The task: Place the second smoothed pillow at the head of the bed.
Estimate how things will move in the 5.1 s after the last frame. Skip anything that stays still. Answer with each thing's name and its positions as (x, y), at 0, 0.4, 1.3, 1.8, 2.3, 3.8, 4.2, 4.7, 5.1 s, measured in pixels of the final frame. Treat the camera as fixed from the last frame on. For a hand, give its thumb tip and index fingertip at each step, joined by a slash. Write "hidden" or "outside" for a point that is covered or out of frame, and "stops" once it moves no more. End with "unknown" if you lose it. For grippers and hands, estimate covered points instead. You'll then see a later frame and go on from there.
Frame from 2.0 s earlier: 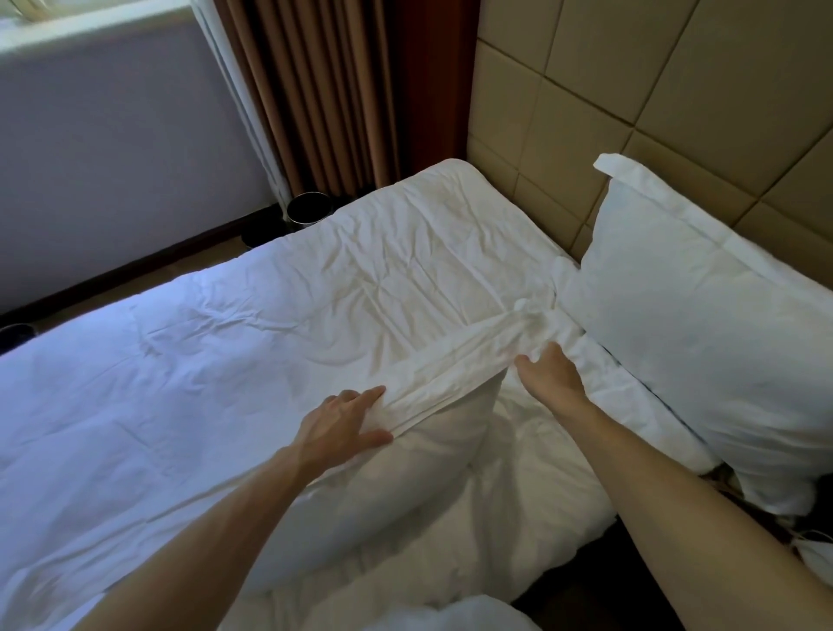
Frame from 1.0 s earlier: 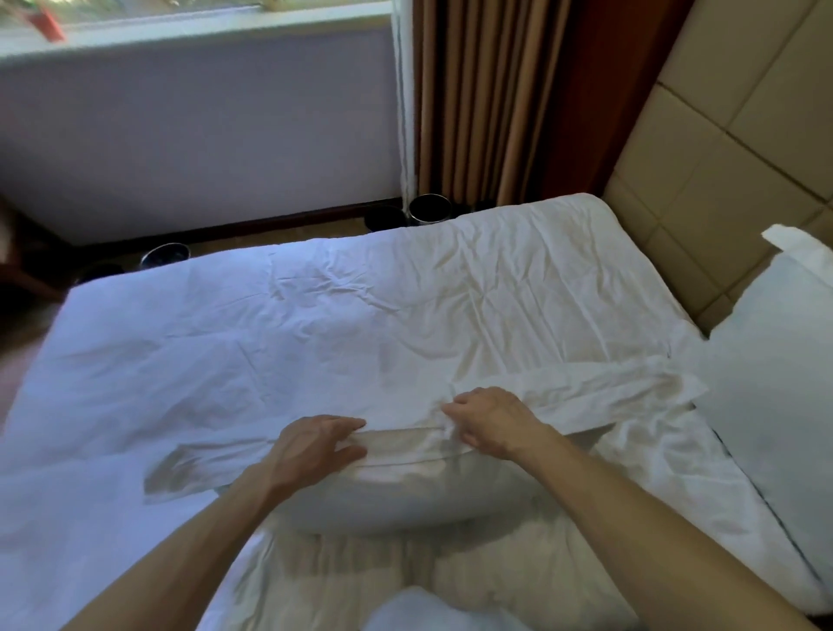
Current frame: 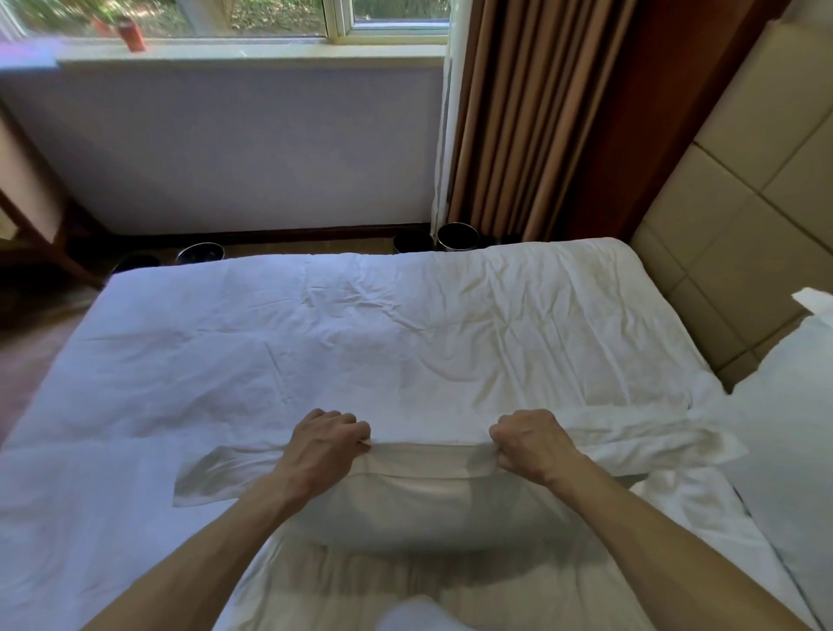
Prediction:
white pillow with flanged edge: (440, 488) (434, 490) (425, 499) (440, 502) (472, 512) (454, 395) (463, 379) (583, 259) (631, 272)
left hand: (362, 452)/(355, 447) (319, 467)/(315, 448) (364, 487)/(360, 432) (380, 479)/(381, 458) (347, 503)/(349, 489) (397, 343)/(393, 346) (406, 322)/(404, 323) (509, 212)/(507, 215) (550, 229)/(548, 231)
right hand: (514, 453)/(517, 449) (444, 457)/(442, 436) (416, 460)/(418, 446) (598, 467)/(581, 441) (597, 459)/(584, 452) (570, 357)/(573, 354) (582, 339)/(579, 335) (679, 253)/(679, 253) (701, 267)/(705, 267)

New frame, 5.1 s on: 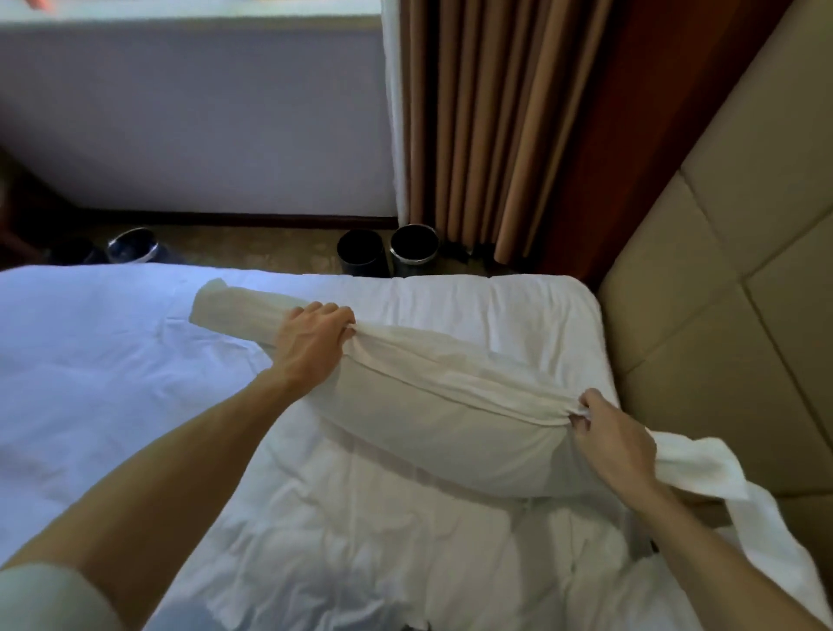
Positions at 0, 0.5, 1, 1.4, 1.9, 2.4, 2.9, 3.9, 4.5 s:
white pillow with flanged edge: (449, 414) (441, 381) (511, 272) (595, 290) (627, 330) (648, 321) (622, 333) (633, 375) (619, 357)
left hand: (346, 327)/(346, 328) (363, 305)/(360, 305) (490, 189)/(490, 190) (624, 192)/(625, 192) (662, 242)/(676, 244) (746, 276)/(780, 205) (653, 354)/(698, 341) (630, 425)/(668, 386) (567, 312)/(576, 298)
right hand: (580, 414)/(586, 415) (579, 393)/(580, 393) (608, 344)/(615, 346) (729, 391)/(735, 398) (795, 437)/(818, 423) outside (775, 392)/(818, 386) (627, 439)/(628, 411) (636, 370)/(642, 346)

